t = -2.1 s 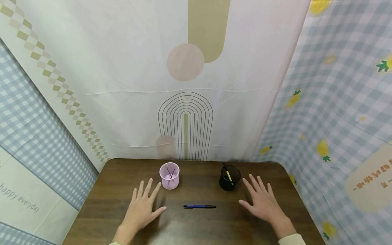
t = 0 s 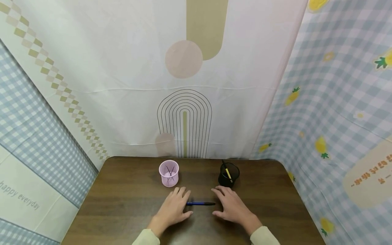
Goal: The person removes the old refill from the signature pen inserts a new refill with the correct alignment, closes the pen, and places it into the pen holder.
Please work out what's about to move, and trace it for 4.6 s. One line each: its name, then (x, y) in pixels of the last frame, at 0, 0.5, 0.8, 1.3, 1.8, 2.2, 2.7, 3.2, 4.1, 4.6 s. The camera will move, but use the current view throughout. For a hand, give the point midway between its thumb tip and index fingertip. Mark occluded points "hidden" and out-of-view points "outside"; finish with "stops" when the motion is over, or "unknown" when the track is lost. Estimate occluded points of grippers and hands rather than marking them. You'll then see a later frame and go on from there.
blue pen barrel: (195, 203) (195, 203) (195, 203) (195, 203) (198, 203) (199, 204) (199, 204) (200, 201) (201, 191) (204, 184)
black pen grip section with refill: (210, 203) (210, 203) (210, 203) (210, 203) (208, 203) (208, 204) (207, 204) (209, 201) (211, 191) (213, 184)
left hand: (193, 201) (194, 202) (195, 203) (196, 205) (195, 204) (195, 204) (194, 203) (195, 199) (196, 191) (198, 184)
right hand: (213, 200) (210, 200) (208, 202) (208, 204) (208, 204) (208, 205) (207, 205) (208, 201) (211, 192) (213, 185)

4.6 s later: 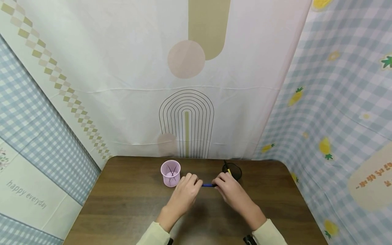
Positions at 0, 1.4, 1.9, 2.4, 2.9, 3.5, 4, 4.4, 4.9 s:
blue pen barrel: (205, 185) (207, 178) stops
black pen grip section with refill: (215, 185) (220, 179) stops
left hand: (199, 184) (200, 176) stops
right hand: (215, 186) (220, 179) (221, 179) (221, 179) (221, 180) (221, 181) (219, 178) (219, 179) (220, 181)

